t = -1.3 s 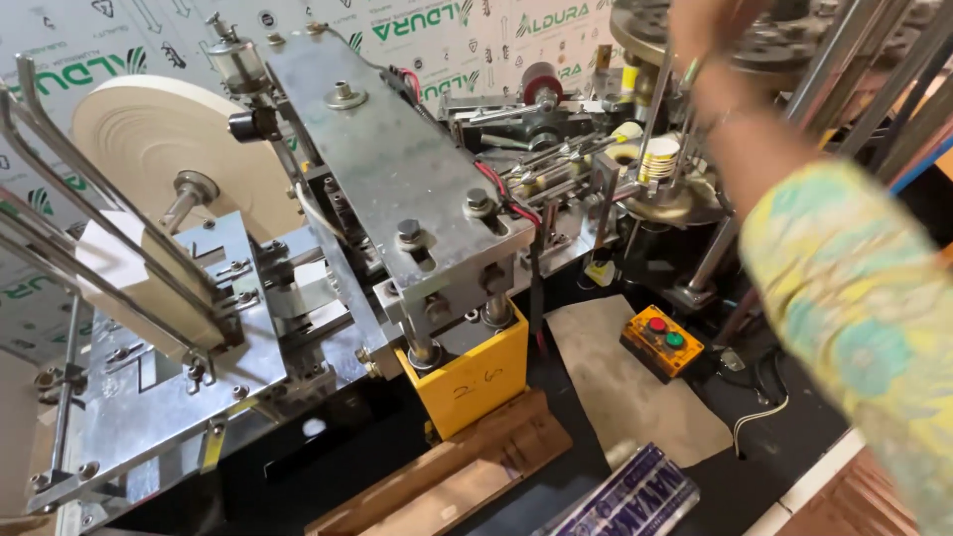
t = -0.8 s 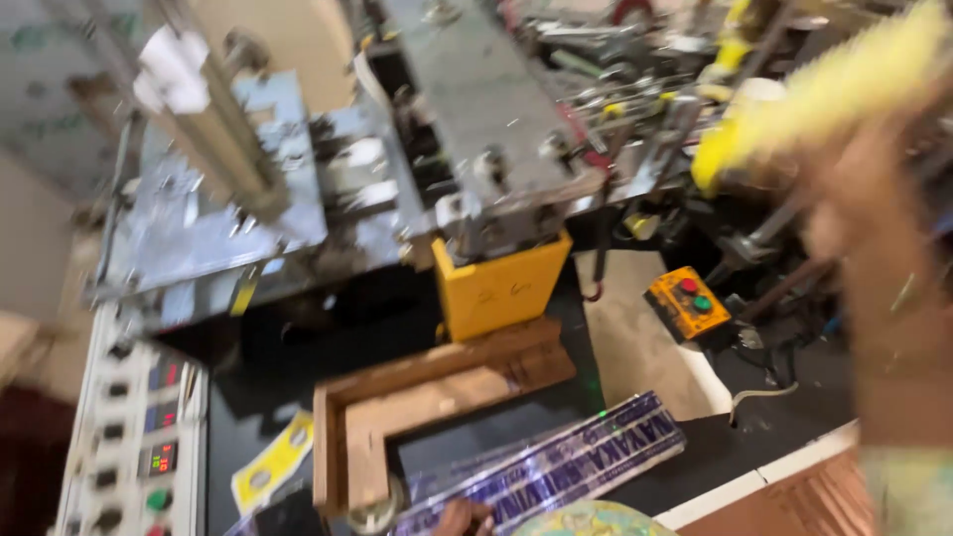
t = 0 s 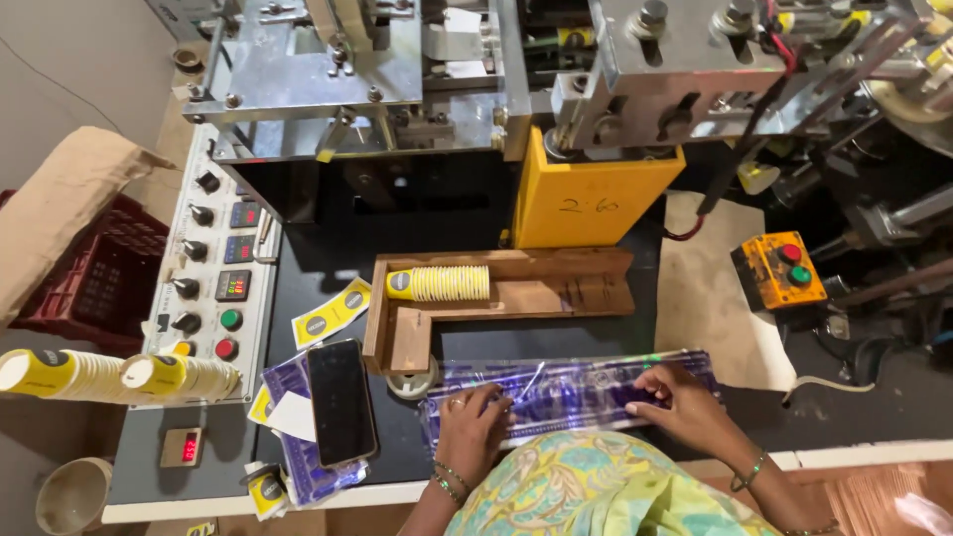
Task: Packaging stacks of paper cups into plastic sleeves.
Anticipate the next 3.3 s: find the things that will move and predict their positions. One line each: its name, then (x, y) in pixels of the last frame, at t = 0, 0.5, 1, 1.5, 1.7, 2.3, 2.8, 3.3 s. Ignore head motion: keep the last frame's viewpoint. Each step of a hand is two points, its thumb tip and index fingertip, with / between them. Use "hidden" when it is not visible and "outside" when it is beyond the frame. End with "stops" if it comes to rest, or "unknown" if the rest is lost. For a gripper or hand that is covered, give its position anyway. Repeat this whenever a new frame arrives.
clear plastic sleeve with purple print: (569, 395) (561, 388) (550, 385) (584, 366) (584, 376) (567, 387) (592, 378) (566, 365)
left hand: (511, 423)/(508, 399) (529, 399)/(514, 383) (485, 396)/(476, 385) (445, 369)/(442, 373) (475, 370)/(465, 375) (555, 377)/(541, 371) (503, 317)/(498, 320) (479, 309)/(486, 305)
right hand: (630, 404)/(639, 384) (596, 369)/(599, 337) (635, 342)/(628, 331) (730, 338)/(728, 335) (708, 351)/(706, 342) (572, 376)/(580, 378) (552, 403)/(563, 400) (607, 317)/(610, 318)

